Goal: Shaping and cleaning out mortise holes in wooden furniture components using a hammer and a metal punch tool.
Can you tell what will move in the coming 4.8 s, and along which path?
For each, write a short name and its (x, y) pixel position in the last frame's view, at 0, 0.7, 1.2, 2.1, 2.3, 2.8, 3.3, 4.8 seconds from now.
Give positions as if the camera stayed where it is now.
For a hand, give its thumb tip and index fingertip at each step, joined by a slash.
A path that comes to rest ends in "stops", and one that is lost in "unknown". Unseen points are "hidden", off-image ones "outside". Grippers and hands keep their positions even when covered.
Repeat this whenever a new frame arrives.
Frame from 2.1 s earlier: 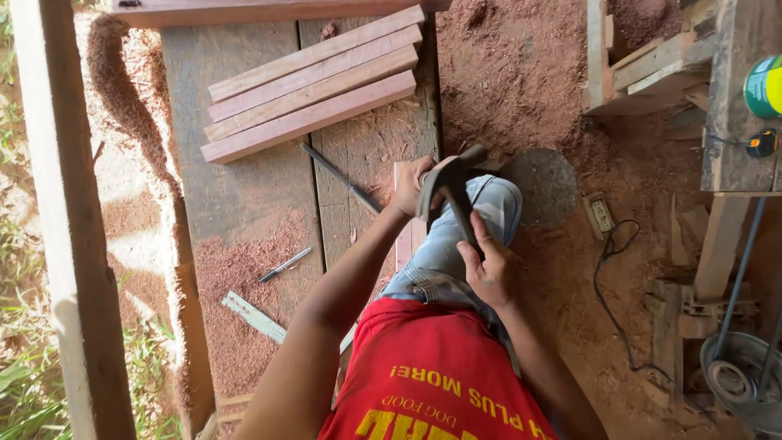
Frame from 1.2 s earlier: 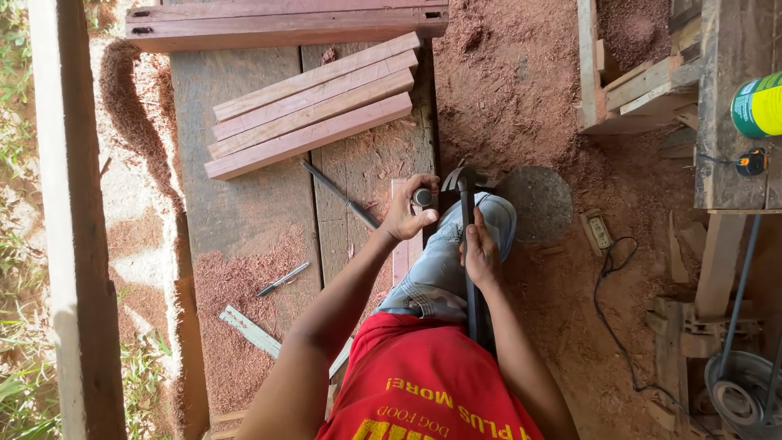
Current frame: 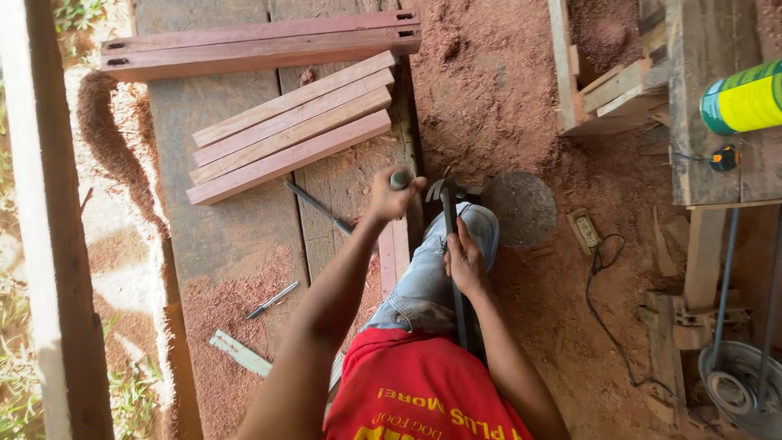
claw hammer with dark handle: (452, 235) (451, 236) (451, 235) (456, 233) (454, 234) (452, 234) (454, 237) (470, 242)
wide flat chisel with black handle: (400, 181) (403, 178) (390, 193) (315, 260) stops
narrow dark metal punch: (320, 208) (320, 208) (320, 208) (320, 208) (320, 208) (324, 222) (371, 174) (366, 180)
left hand: (422, 179)/(407, 188) (425, 182)/(408, 187) (413, 191)/(406, 201) (337, 277)/(356, 267) (344, 241)/(361, 223) (340, 230)/(356, 216) (382, 171)/(373, 136) (397, 174)/(392, 163)
right hand: (450, 233)/(456, 213) (446, 232)/(454, 212) (445, 234)/(454, 215) (446, 234)/(457, 211) (445, 236)/(454, 214) (442, 236)/(453, 215) (444, 237)/(458, 216) (461, 257)/(477, 228)

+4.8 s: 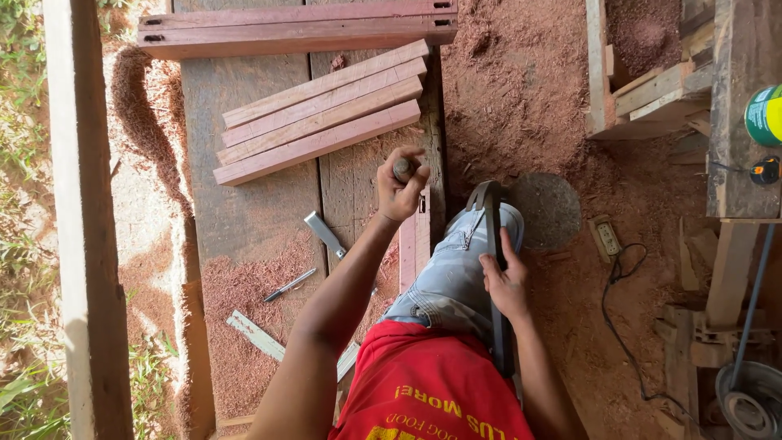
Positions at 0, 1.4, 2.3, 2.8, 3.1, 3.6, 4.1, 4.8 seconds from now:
claw hammer with dark handle: (494, 242) (594, 288) (468, 245) (557, 302) (560, 309) (560, 314) (545, 301) (528, 308)
narrow dark metal punch: (404, 171) (432, 210) (433, 143) (433, 112) (420, 79) (370, 181) (372, 194) (413, 216)
left hand: (425, 168)/(421, 156) (455, 198)/(444, 204) (453, 241)/(442, 227) (455, 112)/(453, 119) (432, 67)/(423, 67) (401, 185)/(383, 152) (389, 188)/(388, 191) (436, 200)/(426, 207)
right hand: (483, 256)/(501, 228) (524, 302)/(555, 276) (469, 291)/(480, 260) (539, 323)/(573, 296) (543, 328)/(575, 304) (547, 334)/(578, 311) (531, 323)/(560, 296) (472, 294)/(483, 278)

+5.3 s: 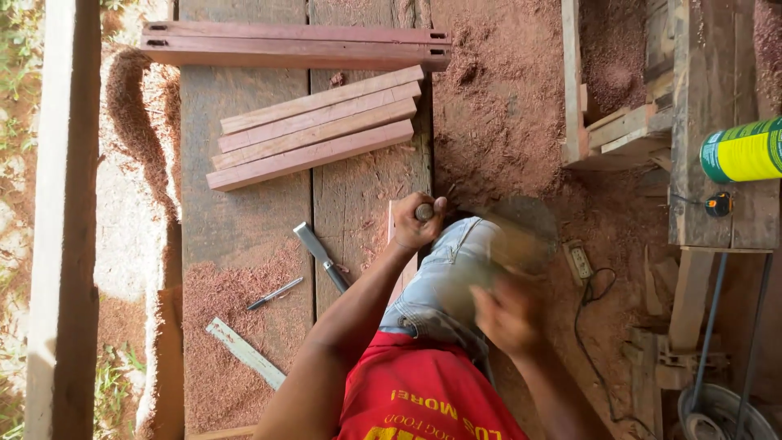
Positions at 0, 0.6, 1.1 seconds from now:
claw hammer with dark handle: (495, 275) (476, 253) (460, 257)
narrow dark metal punch: (424, 213) (422, 187) (420, 102)
left hand: (440, 196)/(429, 205) (445, 175)/(428, 186) (427, 90)/(422, 100)
right hand: (474, 285)/(471, 264) (470, 270)/(485, 246) (454, 259)/(466, 238)

